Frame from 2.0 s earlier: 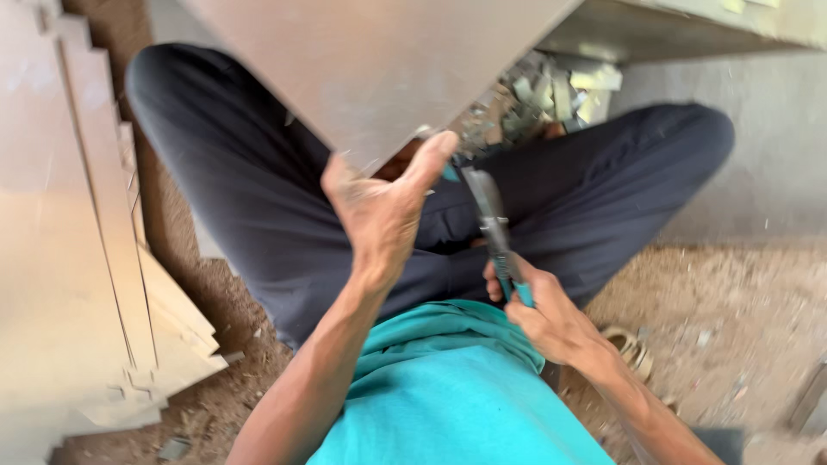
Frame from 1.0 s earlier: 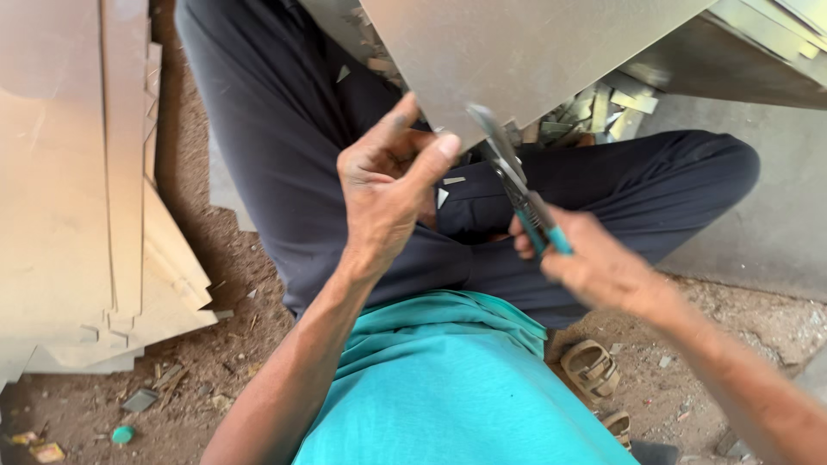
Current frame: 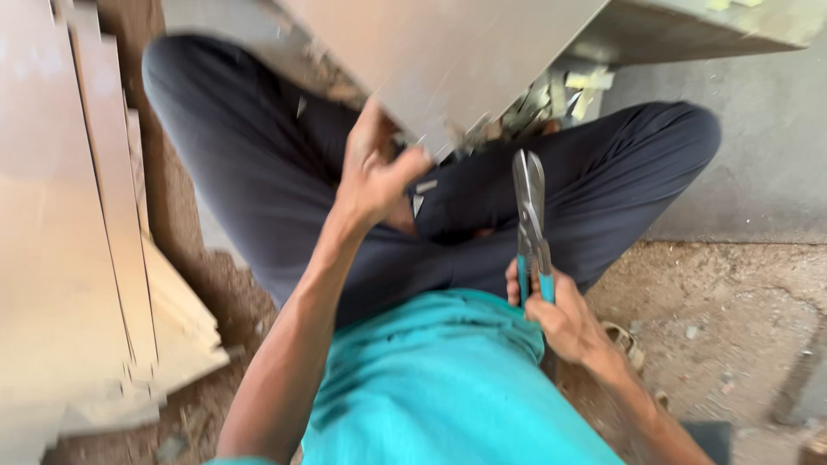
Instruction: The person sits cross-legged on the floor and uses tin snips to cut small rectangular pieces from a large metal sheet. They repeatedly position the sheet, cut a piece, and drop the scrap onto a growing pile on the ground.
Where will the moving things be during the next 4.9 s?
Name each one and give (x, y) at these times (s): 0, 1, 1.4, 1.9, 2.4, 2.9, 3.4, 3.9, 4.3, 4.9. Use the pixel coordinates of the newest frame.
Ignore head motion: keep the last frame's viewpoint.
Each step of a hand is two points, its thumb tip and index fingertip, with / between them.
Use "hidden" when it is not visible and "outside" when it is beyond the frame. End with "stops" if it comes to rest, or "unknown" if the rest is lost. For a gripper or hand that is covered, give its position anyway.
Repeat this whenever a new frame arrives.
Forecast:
tin snips with teal handles: (532, 230) (536, 252) (532, 205) (534, 185) (524, 202) (519, 198) (444, 224) (441, 207) (445, 229) (391, 214)
rectangular metal sheet: (439, 52) outside outside (392, 63) (387, 65) (395, 71) (494, 55) (498, 48) (415, 35) (57, 165)
left hand: (434, 148)/(422, 92) outside (506, 83)/(506, 80) (506, 112)/(516, 117) (504, 122)/(498, 110) (510, 119)/(499, 110) (373, 168)/(367, 143) (371, 164)/(330, 152) (292, 66)/(308, 70) outside
right hand: (530, 305)/(511, 279) (516, 314)/(502, 288) (519, 276)/(501, 249) (528, 252)/(510, 237) (516, 266)/(500, 247) (512, 261)/(500, 257) (483, 286)/(456, 259) (475, 262)/(464, 254) (475, 287)/(469, 286) (429, 264)/(425, 264)

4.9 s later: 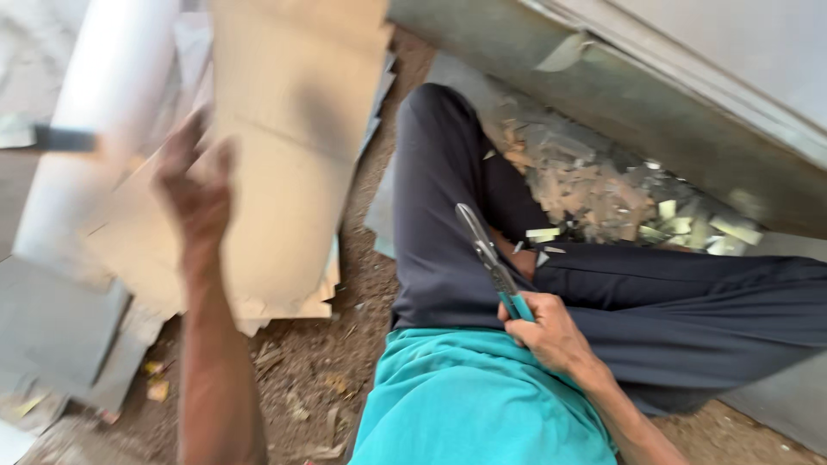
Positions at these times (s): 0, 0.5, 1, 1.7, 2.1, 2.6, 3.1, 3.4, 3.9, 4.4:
tin snips with teal handles: (496, 267) (570, 291) (534, 277) (551, 293) (601, 300) (595, 299) (603, 317) (620, 318) (600, 306) (597, 310)
rectangular metal sheet: (287, 142) (269, 179) stops
rectangular metal sheet: (730, 45) (694, 24) (644, 139) (514, 131) (517, 154) (508, 162) (492, 133) (541, 138) (558, 156) (539, 140)
left hand: (238, 130)/(223, 119) (540, 85)/(525, 36) (499, 198)/(493, 152) (497, 169)/(491, 215) (611, 229)/(615, 227) (609, 233)/(611, 229) (615, 224)/(605, 214) (569, 200)/(573, 203) (641, 241)/(639, 236) (510, 169)/(503, 171)
right hand: (513, 325)/(508, 323) (556, 338)/(553, 334) (527, 340)/(513, 312) (553, 351)/(543, 331) (559, 365)/(558, 314) (556, 344)/(547, 336) (579, 364)/(572, 362) (577, 374)/(568, 344) (557, 352)/(546, 331) (593, 376)/(576, 334)

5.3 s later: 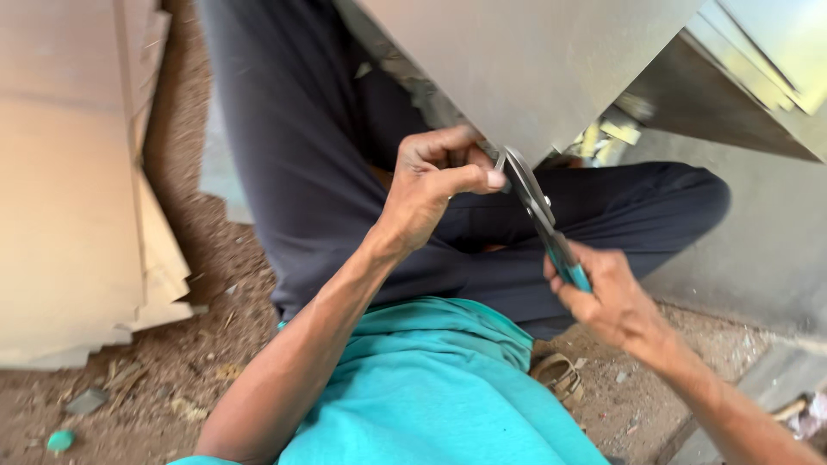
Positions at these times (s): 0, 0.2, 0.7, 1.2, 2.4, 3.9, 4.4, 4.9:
tin snips with teal handles: (544, 222) (557, 259) (519, 249) (524, 246) (526, 170) (538, 226) (528, 222) (546, 251)
rectangular metal sheet: (536, 58) (519, 74) (635, 134) (665, 149) (697, 19) (639, 102) (646, 104) (605, 86)
left hand: (499, 172)/(503, 135) (513, 173)/(500, 161) (488, 155)/(489, 135) (519, 170)/(499, 155) (459, 70)/(458, 46) (526, 124)/(527, 123) (557, 139)/(552, 141) (563, 53)/(524, 114)
right hand: (558, 284)/(554, 275) (561, 327)/(546, 303) (532, 323)/(511, 290) (531, 306)/(525, 303) (555, 252)/(524, 220) (533, 302)/(515, 273) (518, 288)/(505, 274) (533, 321)/(514, 293)

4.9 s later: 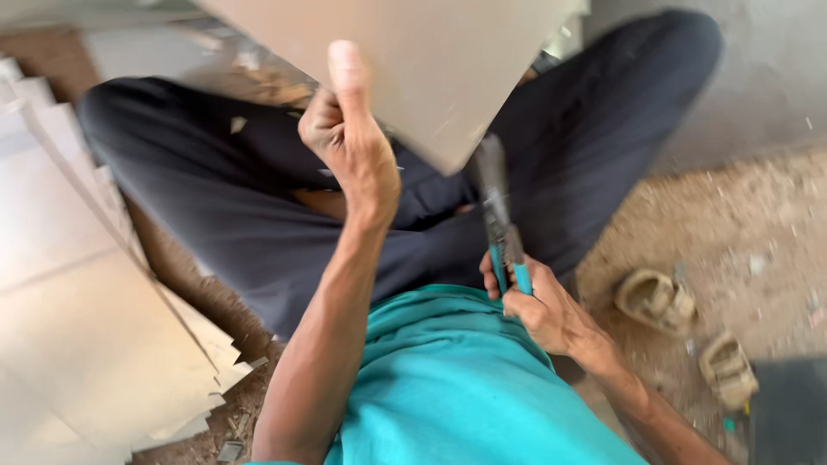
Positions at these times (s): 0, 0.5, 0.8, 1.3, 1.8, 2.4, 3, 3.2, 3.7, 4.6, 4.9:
tin snips with teal handles: (499, 222) (527, 198) (525, 197) (478, 215) (446, 199) (454, 204) (541, 208) (525, 203) (523, 179) (517, 196) (515, 198)
rectangular metal sheet: (413, 58) (364, 44) (355, 55) (405, 60) (387, 66) (414, 65) (306, 13) (356, 26) (356, 23) (344, 37) (343, 40)
left hand: (341, 62)/(359, 126) (519, 108)/(517, 92) (522, 95)/(521, 86) (356, 162)/(325, 121) (343, 173)/(301, 163) (355, 190)/(316, 166) (461, 93)/(456, 97) (540, 105)/(530, 110) (549, 111)/(536, 105) (518, 125)/(507, 125) (515, 131)/(503, 124)
right hand: (508, 302)/(486, 278) (509, 280)/(496, 258) (509, 274)/(493, 265) (514, 280)/(478, 242) (489, 276)/(451, 233) (486, 259)/(485, 256) (521, 285)/(498, 257) (497, 277)/(477, 231) (495, 255)/(480, 239) (506, 283)/(483, 238) (512, 280)/(491, 252)

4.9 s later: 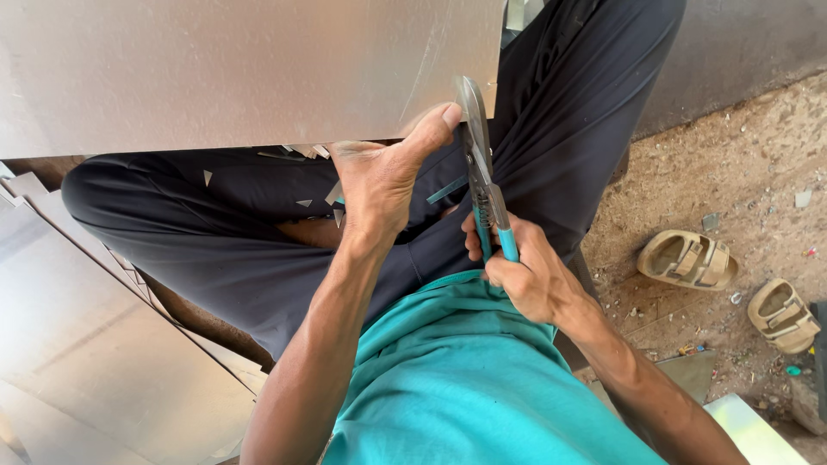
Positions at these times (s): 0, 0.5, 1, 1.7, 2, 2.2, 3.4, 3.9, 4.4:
tin snips with teal handles: (485, 178) (501, 215) (505, 205) (501, 174) (496, 167) (467, 172) (384, 191) (329, 199) (475, 266)
rectangular metal sheet: (246, 71) (205, 74) (252, 62) (276, 58) (272, 64) (254, 82) outside outside outside
left hand: (451, 117)/(441, 109) (457, 140)/(440, 118) (327, 125)/(332, 122) (341, 155)/(331, 146) (353, 180)/(317, 140) (327, 185)/(299, 150) outside (225, 262)/(242, 239) (422, 251)/(448, 258)
right hand: (496, 267)/(473, 239) (524, 296)/(495, 267) (552, 278)/(518, 253) (555, 238)/(522, 211) (554, 240)/(517, 211) (526, 238)/(497, 209) (439, 232)/(427, 234) (373, 263)/(369, 251) (552, 329)/(542, 321)

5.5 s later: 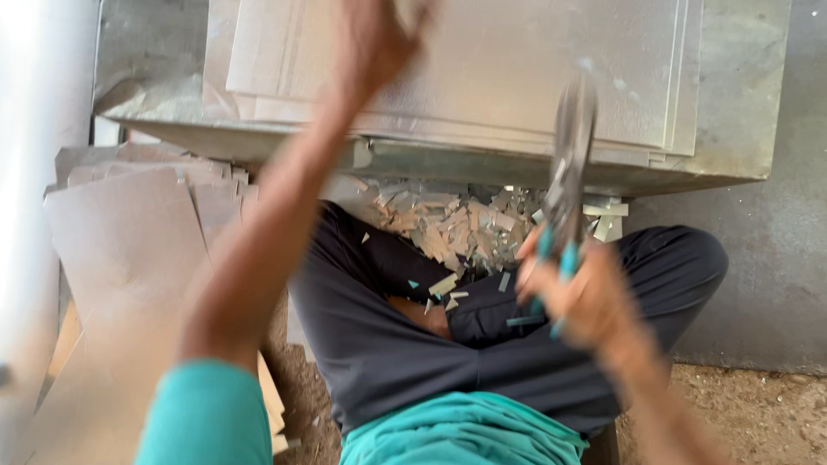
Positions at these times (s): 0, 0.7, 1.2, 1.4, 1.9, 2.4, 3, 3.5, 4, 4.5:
tin snips with teal handles: (563, 207) (568, 95) (571, 24) (616, 101) (570, 128) (610, 215) (561, 317) (444, 270) (442, 255) (510, 292)
rectangular metal sheet: (478, 58) (485, 81) (488, 94) (486, 94) (489, 86) (477, 82) (468, 135) (343, 151) (323, 152) (416, 170)

